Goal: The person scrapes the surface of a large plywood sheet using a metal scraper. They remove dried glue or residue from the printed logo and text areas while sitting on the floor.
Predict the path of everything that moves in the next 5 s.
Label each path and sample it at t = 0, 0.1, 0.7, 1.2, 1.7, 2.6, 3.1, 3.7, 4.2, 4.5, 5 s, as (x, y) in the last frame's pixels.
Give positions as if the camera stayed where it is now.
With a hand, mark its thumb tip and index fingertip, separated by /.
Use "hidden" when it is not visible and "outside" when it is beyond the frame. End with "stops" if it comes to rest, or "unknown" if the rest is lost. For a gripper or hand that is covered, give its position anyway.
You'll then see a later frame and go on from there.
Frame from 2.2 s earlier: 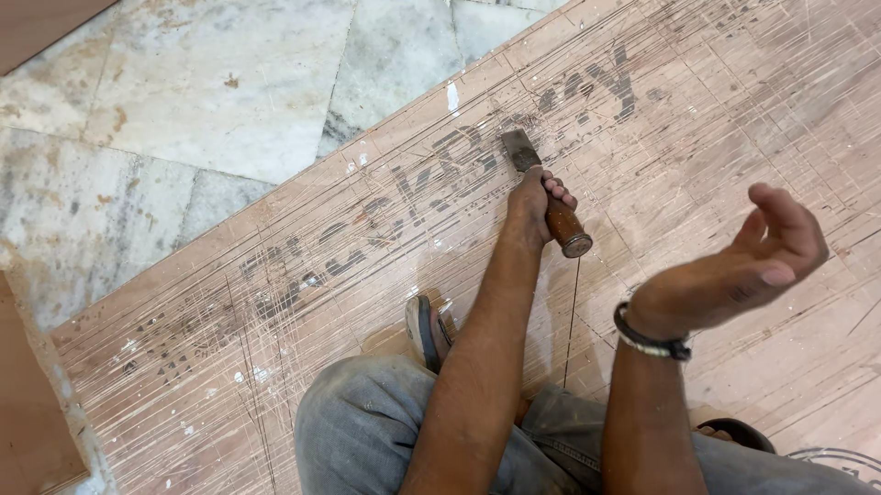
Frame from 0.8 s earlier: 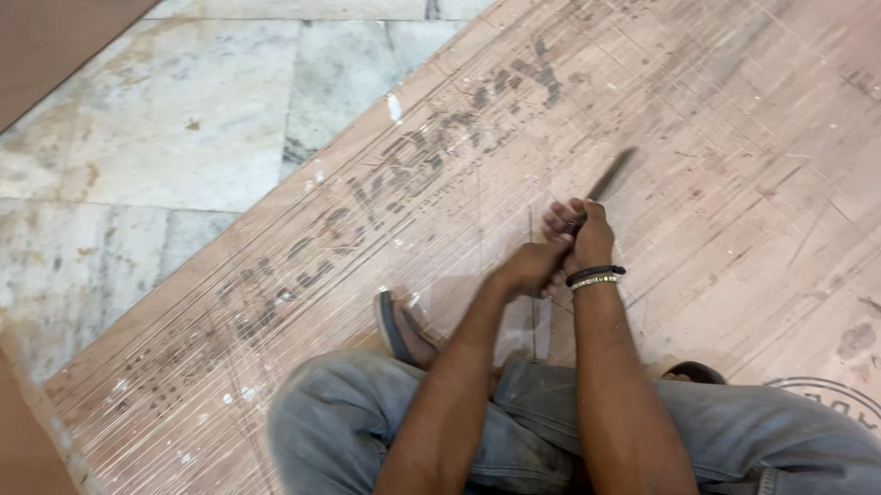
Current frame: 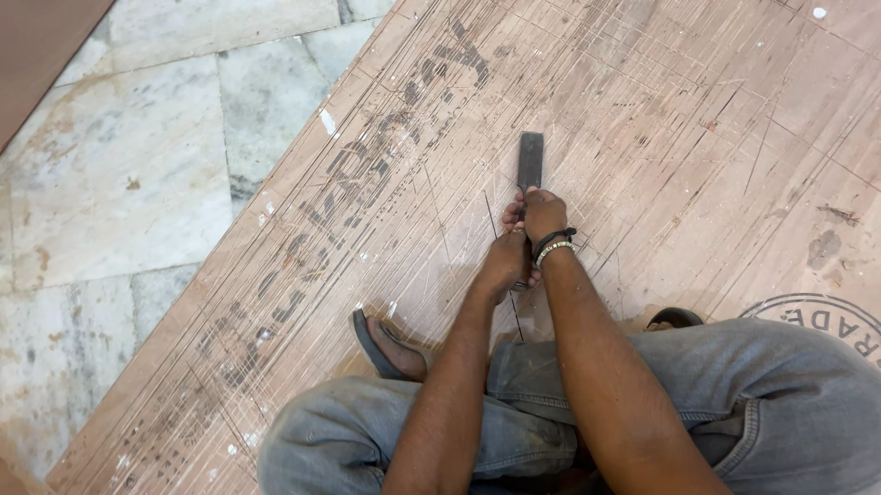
right hand: (532, 187)/(518, 198) (532, 184)/(518, 196) (530, 192)/(522, 193) (535, 183)/(520, 198) (539, 183)/(524, 199) (542, 178)/(527, 195) (544, 176)/(532, 196) (545, 177)/(532, 200) (545, 175)/(531, 200) (539, 165)/(557, 156) (603, 206)/(603, 172)

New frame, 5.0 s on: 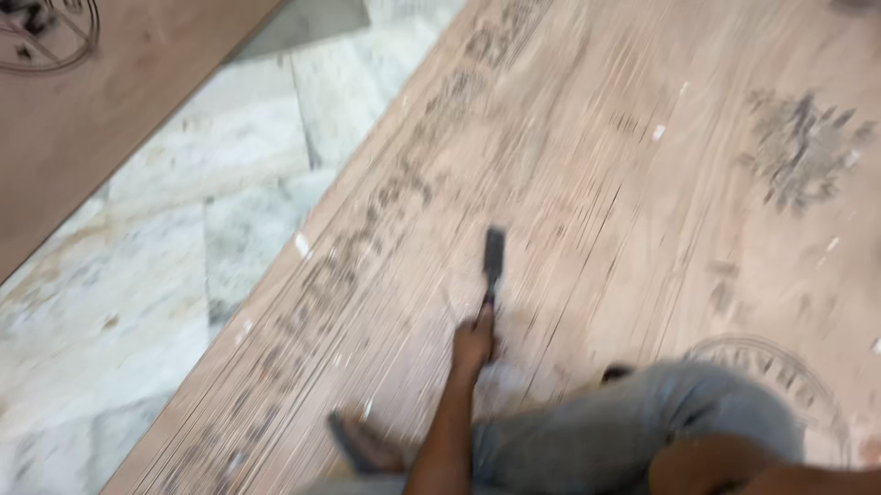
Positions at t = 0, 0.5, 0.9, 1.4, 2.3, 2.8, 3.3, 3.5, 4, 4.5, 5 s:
wooden-handled metal chisel scraper: (490, 290) (471, 315) (470, 300) (496, 299) (485, 274) (487, 282) (486, 282) (486, 278) (487, 280) (487, 284) (490, 270)
left hand: (485, 314)/(490, 336) (472, 314)/(478, 340) (468, 310)/(472, 332) (511, 326)/(487, 305) (495, 288)/(492, 281) (495, 293)/(494, 291) (498, 290)/(497, 287) (495, 287)/(493, 286) (495, 287)/(495, 287) (495, 291)/(495, 292) (495, 283)/(498, 285)
right hand: (523, 279)/(520, 256) (596, 194)/(592, 190) (532, 213)/(525, 203) (498, 293)/(495, 294) (477, 273)/(473, 258) (478, 280)/(476, 262) (481, 283)/(476, 259) (481, 271)/(473, 254) (485, 257)/(472, 268) (487, 259)/(476, 272) (489, 247)/(478, 262)

